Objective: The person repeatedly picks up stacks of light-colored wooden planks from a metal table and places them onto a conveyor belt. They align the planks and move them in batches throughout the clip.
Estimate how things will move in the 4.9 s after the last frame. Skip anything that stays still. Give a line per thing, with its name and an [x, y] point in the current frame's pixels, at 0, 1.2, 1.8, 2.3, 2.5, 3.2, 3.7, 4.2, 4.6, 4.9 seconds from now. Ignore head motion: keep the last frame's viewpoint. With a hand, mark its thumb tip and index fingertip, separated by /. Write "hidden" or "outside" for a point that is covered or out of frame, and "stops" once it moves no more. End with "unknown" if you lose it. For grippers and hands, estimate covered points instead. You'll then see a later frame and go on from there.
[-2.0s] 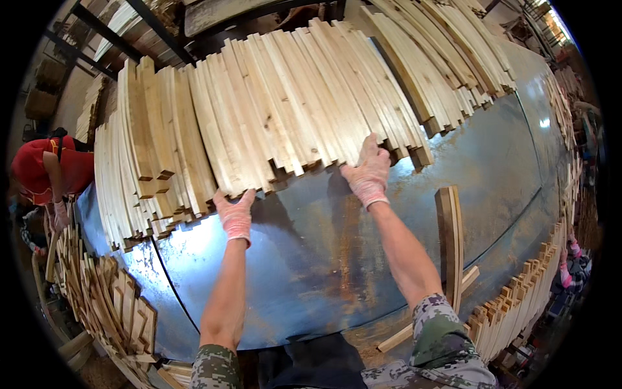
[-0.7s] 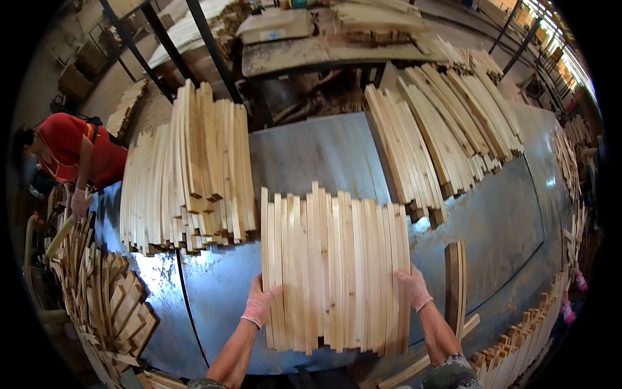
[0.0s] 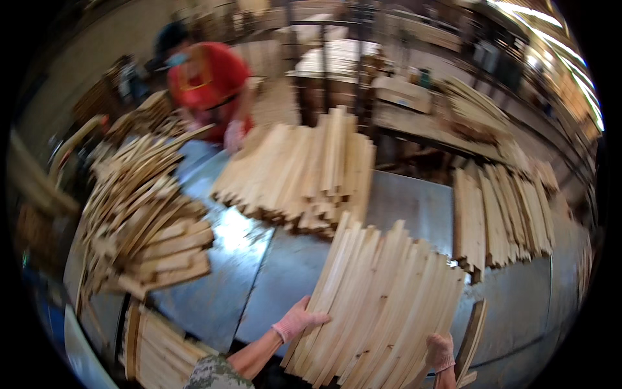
wide batch of wooden planks: [374, 306] hidden outside hidden hidden hidden hidden hidden hidden hidden
right hand: [434, 335]/[431, 326] outside [120, 387]/[121, 383] [105, 388]/[105, 383] outside/[104, 388] unknown

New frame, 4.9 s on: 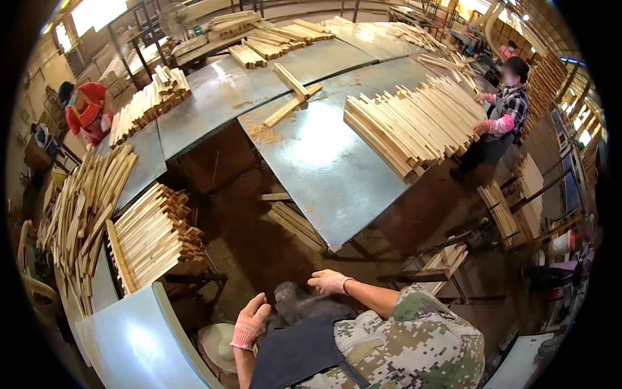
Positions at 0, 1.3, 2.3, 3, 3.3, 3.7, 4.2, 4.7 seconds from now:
thin bundle of wooden planks: [170, 81] [170, 81] [171, 77] [267, 83] [285, 90] [282, 87] [277, 80] [277, 80]
left hand: [267, 306]/[262, 295] [194, 169]/[195, 177] [184, 148]/[186, 158] [197, 130]/[199, 136] [200, 126]/[200, 134] [204, 125]/[205, 134] [178, 101]/[162, 99] [175, 96]/[161, 90]
right hand: [310, 281]/[313, 284] [211, 136]/[214, 138] [172, 80]/[179, 72] [274, 96]/[283, 85] [296, 101]/[306, 91] [283, 100]/[291, 87] [191, 85]/[195, 83] [176, 85]/[180, 81]

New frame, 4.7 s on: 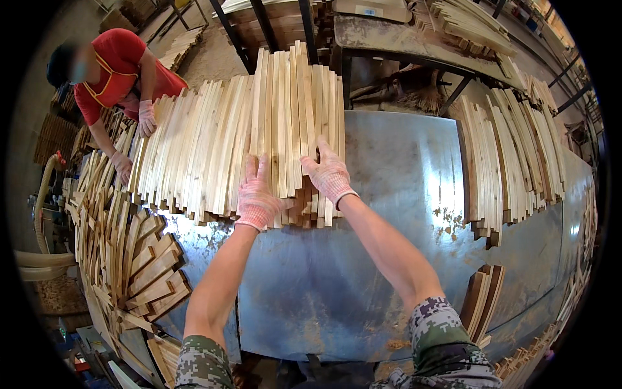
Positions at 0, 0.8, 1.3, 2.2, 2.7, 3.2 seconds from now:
medium bundle of wooden planks: [283, 122] [295, 262] [233, 322] [201, 383] [195, 376] [178, 369]
left hand: [292, 204]/[259, 154] [287, 300]/[282, 292] [247, 371]/[244, 356] outside [169, 370]/[172, 368] [166, 369]/[165, 368]
right hand: [304, 161]/[322, 139] [314, 293]/[330, 263] [262, 358]/[259, 331] outside outside outside

